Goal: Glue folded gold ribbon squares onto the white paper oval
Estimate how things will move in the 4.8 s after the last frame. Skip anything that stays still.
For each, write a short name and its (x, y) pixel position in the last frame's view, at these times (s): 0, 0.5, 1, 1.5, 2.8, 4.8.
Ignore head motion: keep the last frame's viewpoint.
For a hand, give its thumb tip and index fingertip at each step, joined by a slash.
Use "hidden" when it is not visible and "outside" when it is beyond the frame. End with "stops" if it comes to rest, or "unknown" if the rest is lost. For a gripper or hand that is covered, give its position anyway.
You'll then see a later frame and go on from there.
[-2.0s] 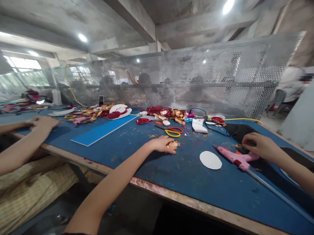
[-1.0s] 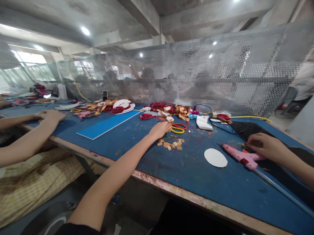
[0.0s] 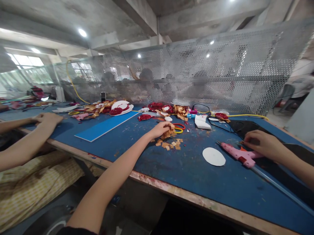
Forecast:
bunch of gold ribbon squares: (168, 134) (167, 137) (173, 141) stops
left hand: (169, 129)/(174, 129) (174, 127)/(171, 134) (172, 126)/(171, 130) (172, 132)/(173, 129) (178, 140)/(178, 140) (175, 129)/(175, 129)
right hand: (244, 142)/(245, 143) (243, 144)/(244, 145) (243, 143)/(245, 144) (243, 143)/(245, 144) (244, 141)/(244, 142) (256, 129)/(255, 129)

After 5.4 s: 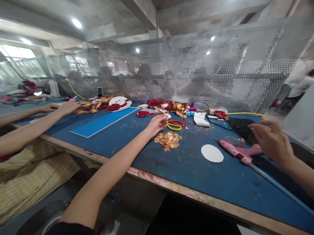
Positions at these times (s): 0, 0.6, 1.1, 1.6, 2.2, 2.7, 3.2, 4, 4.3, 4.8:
pink hot glue gun: (238, 153) (238, 153) (235, 149) (227, 149) (223, 149) stops
gold ribbon square: (164, 122) (168, 122) (194, 120) (198, 130) (202, 134) (202, 134) (202, 134) (201, 134) stops
left hand: (167, 117)/(168, 117) (169, 119)/(170, 118) (194, 121)/(196, 120) (199, 130)/(197, 127) (203, 134)/(200, 129) (203, 134)/(201, 130) (202, 135)/(200, 130) (202, 134)/(200, 130) (202, 134)/(201, 132) (200, 133)/(199, 130)
right hand: (251, 131)/(250, 127) (252, 133)/(248, 132) (248, 146)/(236, 143) (231, 145)/(227, 144) (230, 144)/(225, 144) (232, 143)/(229, 146) stops

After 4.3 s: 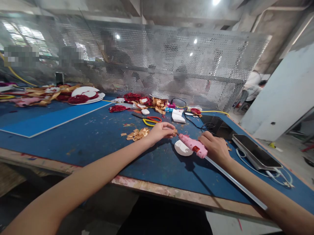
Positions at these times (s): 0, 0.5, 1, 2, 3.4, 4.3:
pink hot glue gun: (194, 146) (194, 145) (202, 135) (214, 139) stops
gold ribbon square: (175, 132) (174, 131) (164, 123) (187, 136) stops
left hand: (175, 132)/(175, 130) (174, 131)/(173, 128) (165, 122)/(165, 120) (184, 137)/(182, 128) (188, 140)/(185, 133) (188, 141)/(186, 132)
right hand: (200, 140)/(200, 143) (200, 139)/(200, 143) (207, 136)/(204, 133) (191, 139)/(188, 139) (190, 142)/(187, 142) (193, 141)/(190, 144)

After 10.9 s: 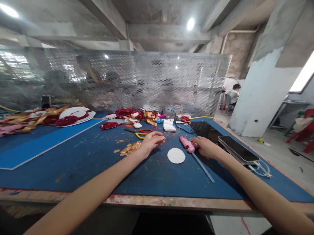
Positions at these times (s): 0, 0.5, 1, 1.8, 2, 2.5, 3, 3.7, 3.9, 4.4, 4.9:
pink hot glue gun: (188, 144) (177, 123) (174, 127) (171, 131) stops
gold ribbon square: (164, 139) (161, 134) (176, 157) (168, 143) (168, 144) (169, 145) (171, 148) (172, 150) (172, 148) stops
left hand: (165, 138)/(162, 136) (163, 135)/(160, 134) (177, 157)/(176, 157) (169, 142)/(166, 136) (170, 144)/(167, 137) (171, 145)/(169, 141) (172, 149)/(171, 144) (174, 150)/(172, 146) (173, 149)/(172, 145) (173, 150)/(172, 145) (173, 147)/(171, 145)
right hand: (203, 149)/(191, 142) (177, 131)/(176, 134) unknown

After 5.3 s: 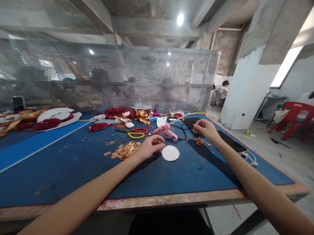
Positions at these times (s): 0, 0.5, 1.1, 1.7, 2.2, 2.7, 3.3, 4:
gold ribbon square: (164, 145) (164, 145) (165, 145) (164, 146) (164, 146) (170, 147) (170, 148) hidden
right hand: (193, 125)/(196, 126) (199, 124)/(201, 123) (197, 122)/(204, 125) (200, 116)/(189, 123) (195, 125)/(197, 129) (173, 148)/(173, 148) (173, 149)/(173, 151) (202, 138)/(199, 134)

